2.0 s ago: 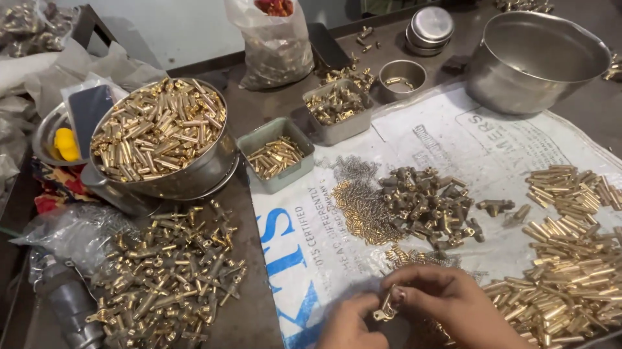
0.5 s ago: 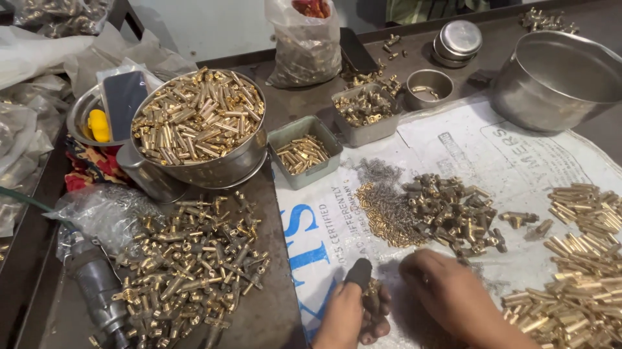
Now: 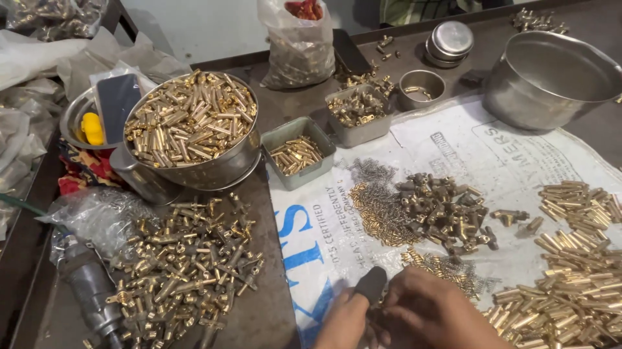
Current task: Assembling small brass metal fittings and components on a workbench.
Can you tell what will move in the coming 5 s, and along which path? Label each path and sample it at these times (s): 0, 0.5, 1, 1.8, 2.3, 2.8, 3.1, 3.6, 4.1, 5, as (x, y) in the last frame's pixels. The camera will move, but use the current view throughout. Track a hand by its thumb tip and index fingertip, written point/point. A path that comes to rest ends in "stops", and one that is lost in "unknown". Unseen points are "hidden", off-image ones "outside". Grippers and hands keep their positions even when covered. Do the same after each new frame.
brass valve fitting: hidden (462, 245) (363, 286) (368, 284) (368, 287) (395, 307) (384, 303) (366, 297) (376, 297) hidden
left hand: (372, 287)/(387, 305) (382, 305)/(395, 291) (369, 305)/(377, 284) (380, 301)/(387, 281) (385, 299)/(390, 286) (396, 325)/(403, 300) (389, 320)/(392, 305) (357, 261)/(381, 298) (368, 282)/(382, 296) (366, 278)/(381, 288)
right hand: (398, 305)/(400, 296) (461, 258)/(469, 249) (404, 301)/(394, 289) (500, 289)/(492, 271) (502, 291)/(508, 284) (419, 295)/(412, 286) (414, 321)/(401, 304) (407, 289)/(402, 276) (396, 308)/(392, 294) (423, 242)/(422, 223)

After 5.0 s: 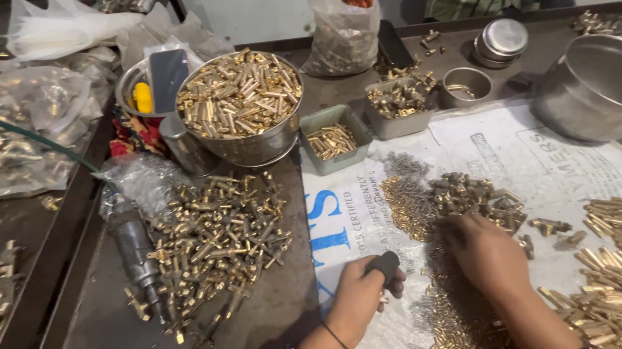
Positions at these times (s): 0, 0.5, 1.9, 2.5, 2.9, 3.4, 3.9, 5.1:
brass valve fitting: hidden (390, 276) (396, 292) (385, 277) (382, 268) (393, 283) (397, 292) (373, 280)
left hand: (388, 266)/(401, 278) (393, 294)/(399, 272) (397, 309)/(404, 288) (393, 294)/(404, 273) (389, 284)/(400, 269) (397, 300)/(396, 284) (403, 310)/(414, 299) (369, 261)/(385, 277)
right hand: (447, 239)/(447, 221) (421, 261)/(421, 248) (442, 282)/(434, 253) (451, 260)/(448, 249) (446, 242)/(447, 229) (418, 277)/(413, 269) (422, 282)/(418, 276) (421, 260)/(418, 249)

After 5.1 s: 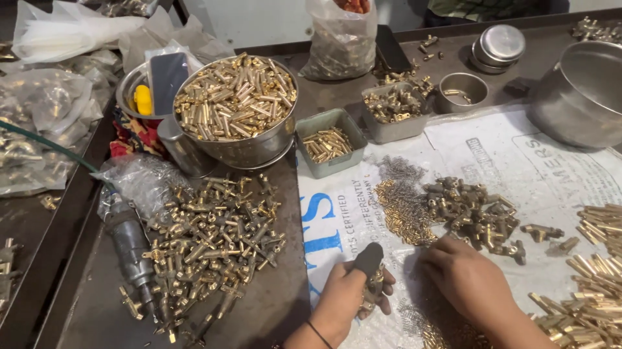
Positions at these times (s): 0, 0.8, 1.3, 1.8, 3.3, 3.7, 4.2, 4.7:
brass valve fitting: hidden hidden hidden hidden (393, 278) (409, 293) (408, 294) (424, 307)
left hand: (371, 265)/(387, 282) (367, 275)/(373, 278) (380, 280)/(392, 295) (254, 231)/(247, 211) (395, 297)/(403, 276) (407, 310)/(421, 288) (412, 313)/(423, 295) (420, 331)/(428, 311)
right hand: (423, 265)/(421, 254) (398, 297)/(396, 283) (395, 302)/(398, 289) (473, 281)/(472, 273) (424, 276)/(420, 260) (436, 301)/(432, 289) (517, 292)/(525, 280) (448, 297)/(442, 288)

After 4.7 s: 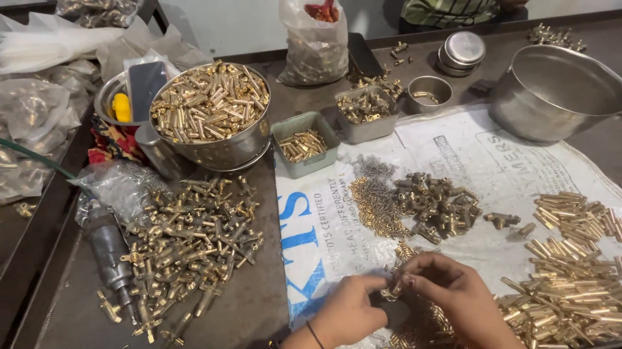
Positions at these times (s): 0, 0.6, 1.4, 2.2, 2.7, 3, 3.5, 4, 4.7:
brass valve fitting: (391, 293) (377, 285) (361, 275) hidden hidden hidden hidden hidden hidden
brass valve fitting: hidden hidden hidden hidden (345, 255) (355, 263) (365, 270) (369, 268) (377, 270)
left hand: (386, 315)/(394, 296) (386, 283)/(393, 299) (352, 261)/(368, 278) (374, 271)/(383, 285) (361, 269)/(366, 252) (363, 279)/(366, 255) (369, 286)/(375, 261) (372, 286)/(379, 270) (379, 293)/(390, 269)
right hand: (411, 281)/(407, 274) (401, 287)/(395, 266) (386, 274)/(383, 261) (433, 238)/(442, 223) (396, 257)/(391, 242) (393, 266)/(387, 251) (408, 263)/(409, 247) (412, 268)/(407, 260) (409, 277)/(405, 264)

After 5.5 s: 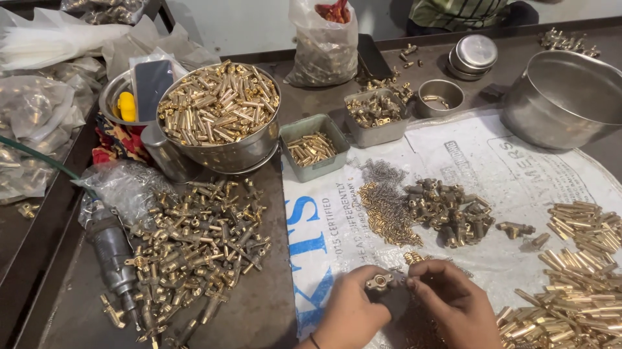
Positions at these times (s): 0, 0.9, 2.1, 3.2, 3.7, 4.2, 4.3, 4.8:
brass valve fitting: (381, 282) (377, 288) (376, 283) (385, 296) (388, 306) stops
left hand: (393, 304)/(396, 283) (390, 287)/(404, 287) (384, 295)/(392, 283) (394, 309)/(396, 289) (396, 318)/(399, 298) stops
right hand: (417, 285)/(414, 274) (419, 292)/(412, 275) (415, 292)/(408, 279) (414, 297)/(409, 287) (405, 308)/(401, 293) stops

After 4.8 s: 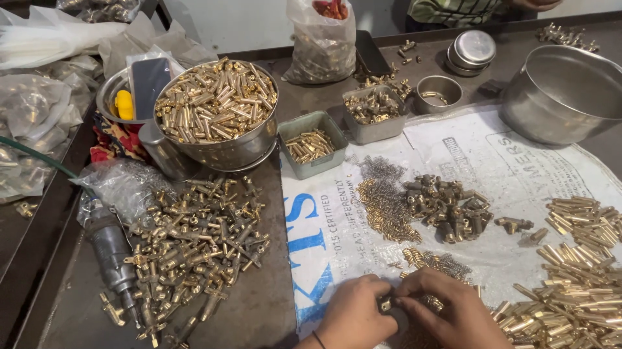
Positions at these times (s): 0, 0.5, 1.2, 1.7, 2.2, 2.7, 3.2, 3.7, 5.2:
brass valve fitting: (387, 303) (389, 302) (388, 297) (392, 296) (387, 298) (389, 294) (389, 294) (382, 282) (388, 284)
left hand: (394, 315)/(395, 297) (395, 315)/(392, 299) (390, 313)/(390, 296) (397, 312)/(398, 290) (394, 312)/(396, 295) (403, 313)/(407, 296) (398, 315)/(403, 300) (389, 299)/(399, 281) (386, 305)/(401, 280)
right hand: (405, 304)/(404, 291) (402, 301)/(402, 286) (406, 302)/(402, 294) (410, 295)/(408, 280) (403, 300)/(399, 290) (404, 291)/(400, 285) (405, 296)/(406, 289) (497, 258)/(507, 250) (428, 286)/(420, 275)

